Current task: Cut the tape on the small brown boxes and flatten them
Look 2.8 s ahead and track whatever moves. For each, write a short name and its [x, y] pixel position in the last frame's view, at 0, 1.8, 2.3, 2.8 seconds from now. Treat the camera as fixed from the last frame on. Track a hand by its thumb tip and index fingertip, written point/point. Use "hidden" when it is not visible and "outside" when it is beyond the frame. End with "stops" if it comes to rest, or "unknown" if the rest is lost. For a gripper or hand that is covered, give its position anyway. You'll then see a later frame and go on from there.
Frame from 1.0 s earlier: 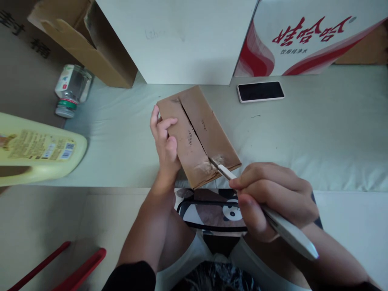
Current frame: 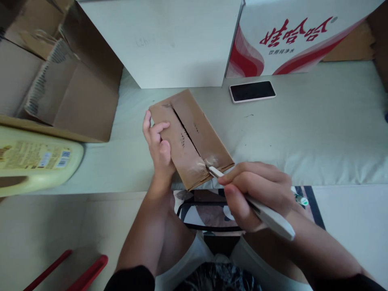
white utility knife: [250, 200] hidden [244, 126] [237, 129]
small brown cardboard box: [190, 139] [165, 122] [188, 118] [179, 117]
left hand: [164, 140]/[169, 127] [132, 151]/[131, 137] [157, 144]/[150, 138] [146, 138]/[150, 130]

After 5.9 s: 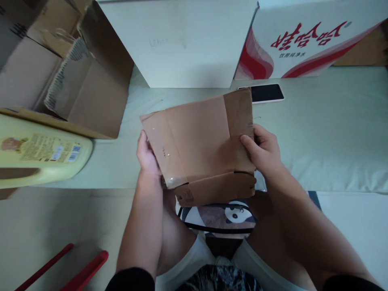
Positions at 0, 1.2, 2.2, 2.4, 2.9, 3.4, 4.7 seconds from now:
small brown cardboard box: [201, 145] [195, 100] outside [356, 57] stops
small brown cardboard box: [67, 87] [67, 87] [67, 87] [67, 87] [67, 87] [83, 94] [207, 151]
right hand: [240, 137]/[239, 138] [232, 155]/[243, 170] outside [312, 122]/[316, 124] [153, 133]/[146, 115] [95, 117]/[93, 104] [261, 173]/[240, 152]

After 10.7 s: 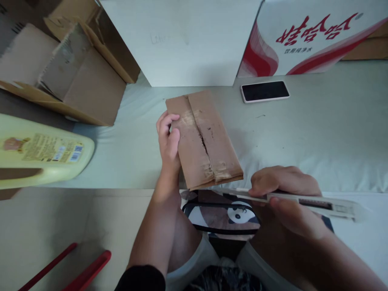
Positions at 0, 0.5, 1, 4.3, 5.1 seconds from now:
white utility knife: [291, 202] [255, 139] [243, 141] stops
small brown cardboard box: [203, 139] [197, 139] [195, 123] [218, 166] [246, 120]
left hand: [176, 129]/[176, 119] [167, 127]/[170, 118] [157, 127]/[165, 123] unknown
right hand: [271, 199]/[255, 202] [250, 146]/[252, 130] [235, 152]/[228, 142] [255, 144]/[253, 149] [281, 174]/[277, 178]

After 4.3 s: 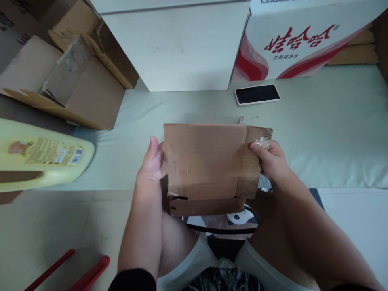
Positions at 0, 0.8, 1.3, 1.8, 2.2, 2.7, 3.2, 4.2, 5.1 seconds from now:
small brown cardboard box: [212, 166] [238, 122] [296, 89] [363, 52] stops
small brown cardboard box: [67, 85] [67, 85] [67, 85] [67, 85] [67, 85] [67, 85] [95, 104] [165, 153] [168, 166]
right hand: [247, 145]/[246, 149] [269, 171]/[268, 175] unknown

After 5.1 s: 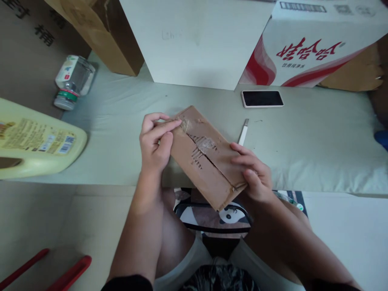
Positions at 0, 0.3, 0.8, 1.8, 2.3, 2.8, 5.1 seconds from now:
white utility knife: [243, 134] [243, 134] [243, 134] [243, 134] [243, 134] [242, 133] [260, 187]
small brown cardboard box: [207, 158] [188, 145] [219, 96] [192, 140] [194, 145] [197, 146] [203, 145]
left hand: [171, 129]/[179, 123] [138, 125]/[147, 117] [171, 123]/[186, 135] [160, 139]/[145, 103] [169, 126]/[159, 109] [171, 127]/[159, 109] [172, 131]/[163, 111]
right hand: [248, 170]/[232, 158] [244, 149]/[228, 145] [236, 170]/[234, 139] [236, 183]/[227, 166] [233, 182]/[222, 159] [236, 150]/[231, 145] [261, 194]/[249, 193]

